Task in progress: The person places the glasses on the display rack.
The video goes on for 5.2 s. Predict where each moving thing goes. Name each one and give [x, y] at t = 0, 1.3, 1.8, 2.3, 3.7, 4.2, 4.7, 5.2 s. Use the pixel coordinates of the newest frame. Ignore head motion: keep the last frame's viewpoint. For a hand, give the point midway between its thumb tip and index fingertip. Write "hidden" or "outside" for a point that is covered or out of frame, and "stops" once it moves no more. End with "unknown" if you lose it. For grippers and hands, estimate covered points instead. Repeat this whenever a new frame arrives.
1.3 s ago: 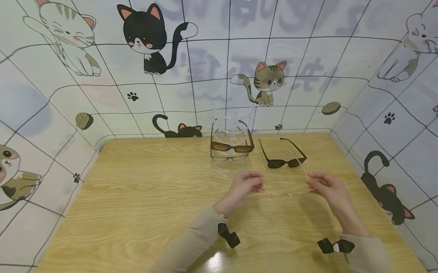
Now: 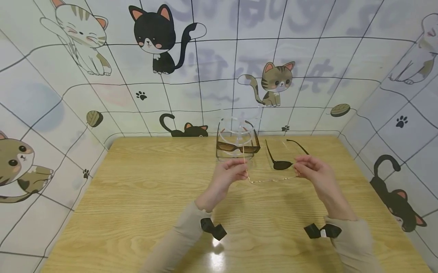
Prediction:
thin gold-framed clear glasses: [272, 179] [247, 156] [242, 142] [239, 133] stops
left hand: [250, 165] [226, 145] [222, 131] [220, 123] [220, 127] [218, 128] [218, 138] [226, 151]
right hand: [297, 163] [272, 142] [267, 131] [264, 124] [262, 127] [266, 129] [271, 139] [277, 149]

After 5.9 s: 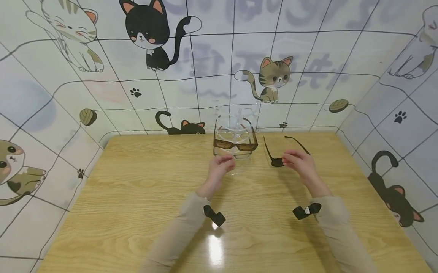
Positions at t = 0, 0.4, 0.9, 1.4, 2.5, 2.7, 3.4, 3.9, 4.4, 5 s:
black sunglasses: [287, 160] [287, 160] [287, 160] [287, 160] [291, 161] [291, 161] [292, 164] [294, 165] [300, 165] [306, 161]
left hand: [237, 159] [245, 162] [255, 166] [264, 166] [274, 157] [274, 157] [275, 158] [276, 158] [281, 156] [285, 151]
right hand: [287, 154] [294, 157] [304, 160] [313, 160] [318, 152] [316, 153] [316, 158] [322, 161] [330, 161] [338, 157]

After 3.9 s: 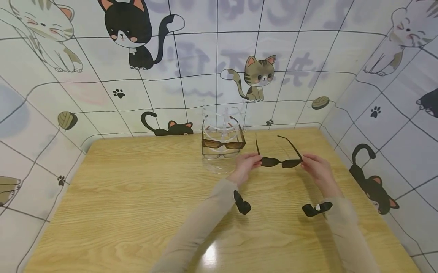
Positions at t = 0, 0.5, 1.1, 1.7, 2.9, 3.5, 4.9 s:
black sunglasses: [281, 162] [286, 160] [291, 156] [295, 150] [270, 130] [255, 125] [227, 118]
left hand: [264, 155] [268, 153] [271, 148] [273, 142] [246, 123] [229, 117] [203, 111]
right hand: [307, 156] [314, 156] [321, 152] [328, 145] [305, 121] [288, 115] [257, 109]

